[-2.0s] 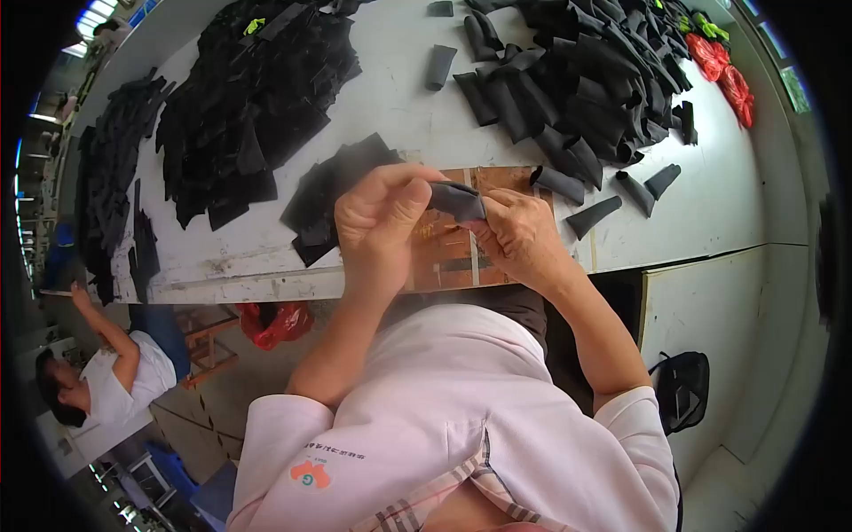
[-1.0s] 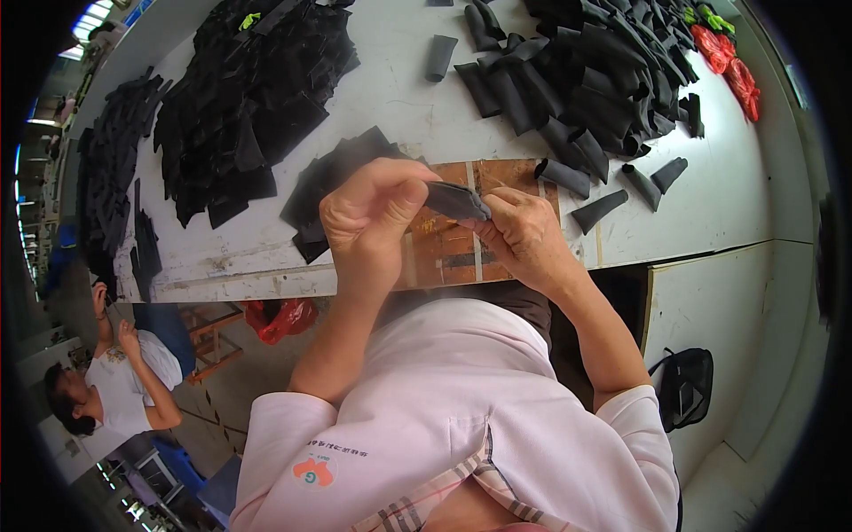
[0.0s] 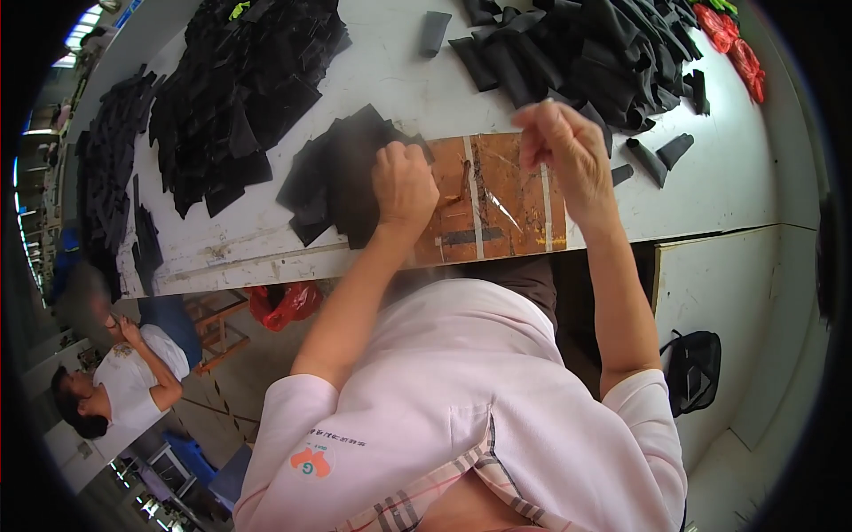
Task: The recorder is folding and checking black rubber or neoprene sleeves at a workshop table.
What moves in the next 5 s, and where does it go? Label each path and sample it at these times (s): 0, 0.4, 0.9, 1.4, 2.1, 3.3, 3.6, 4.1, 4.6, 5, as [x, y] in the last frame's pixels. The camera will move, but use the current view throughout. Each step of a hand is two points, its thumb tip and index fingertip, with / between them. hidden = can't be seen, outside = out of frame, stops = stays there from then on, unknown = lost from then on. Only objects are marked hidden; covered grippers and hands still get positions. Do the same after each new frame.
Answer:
black rubber sleeve: hidden [428, 204] [497, 232] [501, 228] [491, 224] [452, 233] [470, 270] [463, 218] [448, 173] [446, 161]
left hand: [423, 167]/[416, 159] [400, 160]/[402, 152] [448, 273]/[453, 237] [469, 261]/[474, 241] [457, 240]/[462, 232] [434, 223]/[439, 211] [446, 285]/[463, 249] [443, 209]/[441, 190] [413, 158]/[446, 130] [418, 143]/[435, 124]
right hand: [550, 104]/[517, 129] [460, 248]/[460, 219] [518, 209]/[499, 214] [521, 206]/[502, 213] [511, 203]/[492, 210] [471, 228]/[475, 238] [488, 234]/[485, 254] [474, 202]/[491, 204] [477, 149]/[477, 184] [464, 139]/[477, 177]

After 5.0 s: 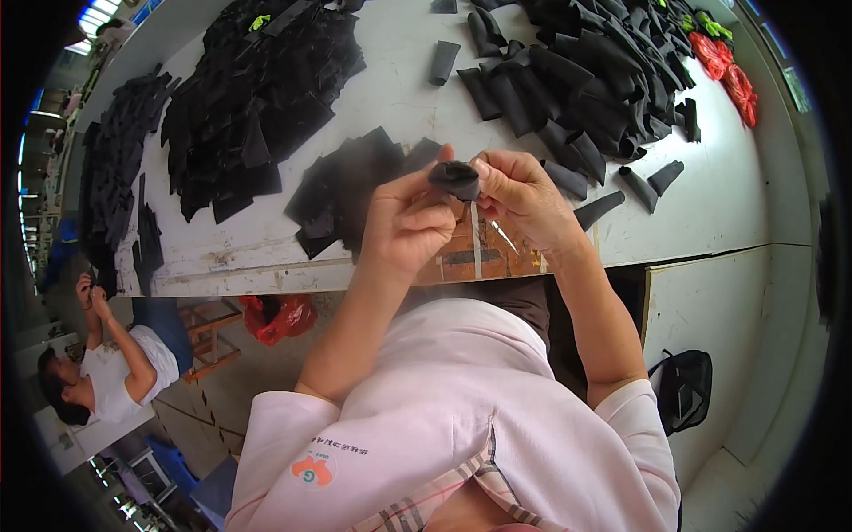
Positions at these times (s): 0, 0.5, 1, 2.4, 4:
black rubber sleeve: [454, 180] [468, 208] [466, 198] [455, 192] hidden
black rubber sleeve: [419, 157] [419, 157] [419, 157] [419, 157] [470, 246]
left hand: [429, 162]/[445, 145] [451, 199]/[449, 175] [465, 199]/[455, 164] [423, 174]/[437, 173] [398, 271]/[413, 249]
right hand: [472, 160]/[481, 196] [476, 184]/[474, 206] [474, 183]/[470, 205] [458, 225]/[483, 219] [491, 233]/[478, 227]

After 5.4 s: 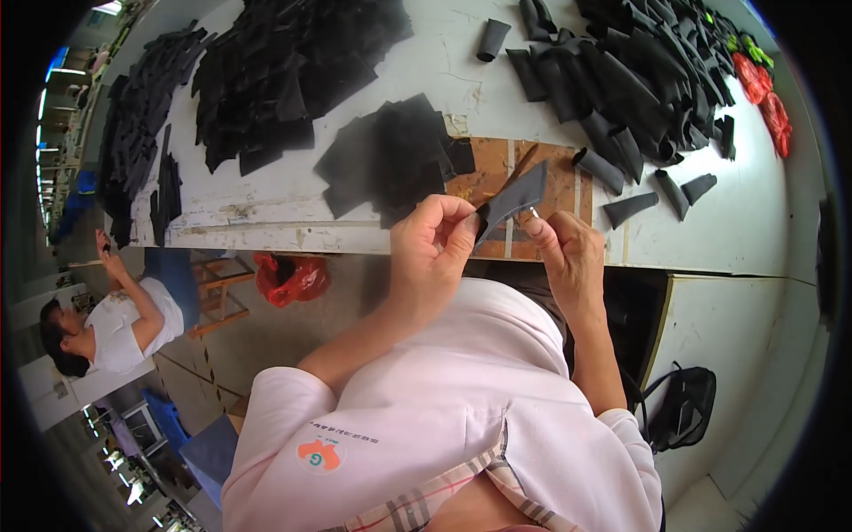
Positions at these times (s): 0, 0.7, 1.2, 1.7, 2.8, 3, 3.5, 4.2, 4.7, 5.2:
black rubber sleeve: [510, 199] [509, 199] [500, 201] [504, 198] [521, 208] [544, 194] [523, 166] [557, 173] [496, 160] [518, 152]
left hand: [478, 219]/[475, 219] [487, 221]/[487, 195] [486, 201]/[479, 195] [482, 209]/[483, 185] [497, 206]/[499, 197] [520, 181]/[523, 154] [483, 155]/[513, 123] [519, 162]/[510, 121] [464, 152]/[491, 135] [499, 159]/[508, 143]
right hand: [518, 228]/[542, 235] [525, 216]/[520, 208] [506, 215]/[509, 206] [514, 218]/[517, 228] [530, 201]/[532, 209] [557, 169]/[547, 188] [541, 147]/[537, 178] [530, 135]/[528, 164] [518, 152]/[516, 177] [525, 174]/[542, 166]

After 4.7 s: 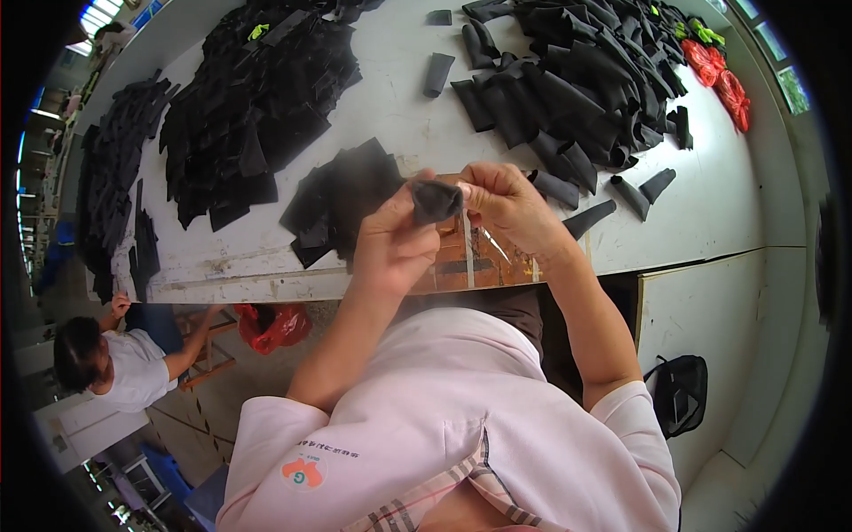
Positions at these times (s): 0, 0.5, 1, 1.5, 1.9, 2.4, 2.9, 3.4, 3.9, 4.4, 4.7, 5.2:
black rubber sleeve: [435, 201] [450, 194] [455, 192] [476, 199] [443, 203] hidden hidden hidden hidden hidden hidden hidden
black rubber sleeve: hidden hidden hidden hidden hidden hidden [436, 239] [479, 242] [470, 255] stops
left hand: [408, 196]/[433, 174] [437, 201]/[444, 183] [478, 208]/[482, 189] [492, 222]/[490, 210] [402, 188]/[420, 179] [427, 205]/[424, 189] [423, 233]/[424, 233] [427, 236]/[437, 236] [441, 244]/[451, 249] [444, 256]/[456, 252] [443, 260]/[455, 252] [452, 257]/[459, 257]
right hand: [459, 187]/[462, 211] [465, 210]/[484, 197] [459, 231]/[461, 207] [466, 234]/[467, 234] [450, 235]/[473, 225] [582, 97]/[542, 115] [462, 265]/[478, 242] [471, 256]/[487, 254] [486, 270]/[486, 257] [487, 270]/[491, 263] [490, 267]/[491, 259] [487, 263]/[486, 252]

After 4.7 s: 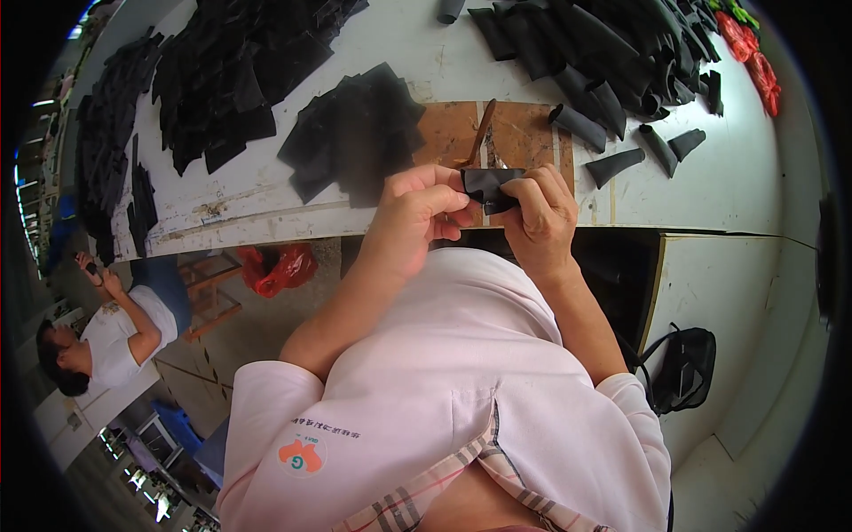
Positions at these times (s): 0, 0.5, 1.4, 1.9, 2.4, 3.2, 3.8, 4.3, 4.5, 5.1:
black rubber sleeve: [491, 188] [488, 187] [479, 163] [459, 186] [458, 164] [465, 188] [489, 160] [477, 204] [488, 125] [482, 139]
left hand: [456, 192]/[469, 185] [466, 189]/[474, 190] [469, 191]/[464, 189] [446, 185]/[446, 157] [439, 174]/[438, 158] [439, 186]/[456, 133] [467, 169]/[466, 157] [462, 182]/[478, 134] [448, 102]/[506, 66] [476, 145]/[475, 112]
right hand: [508, 205]/[511, 195] [505, 200]/[505, 187] [468, 199]/[480, 182] [480, 181]/[478, 169] [473, 170]/[476, 188] [486, 169]/[483, 186] [488, 175]/[506, 184] [511, 148]/[506, 176] [516, 86]/[508, 122] [488, 115]/[489, 142]

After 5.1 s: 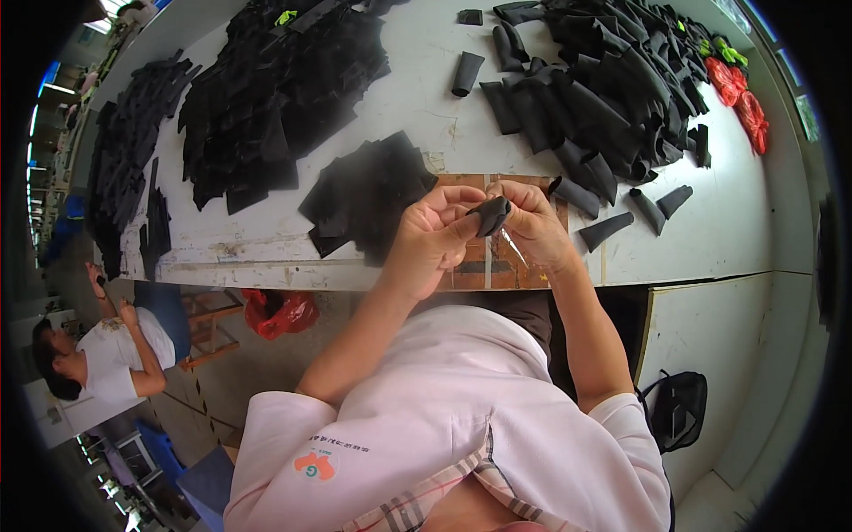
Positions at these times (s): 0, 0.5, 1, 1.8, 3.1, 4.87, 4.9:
black rubber sleeve: [490, 215] [455, 197] [492, 212] [478, 205] [478, 198] [496, 60] [496, 60]
left hand: [486, 222]/[485, 191] [451, 215]/[453, 196] [515, 224]/[506, 218] [454, 188]/[464, 178] [416, 212]/[406, 196] [465, 260]/[464, 254] [473, 263]/[470, 255]
right hand: [496, 195]/[495, 217] [473, 244]/[497, 210] [483, 244]/[502, 229] [486, 224]/[510, 224] [482, 243]/[506, 245] [487, 256]/[509, 236] [481, 267]/[500, 244]

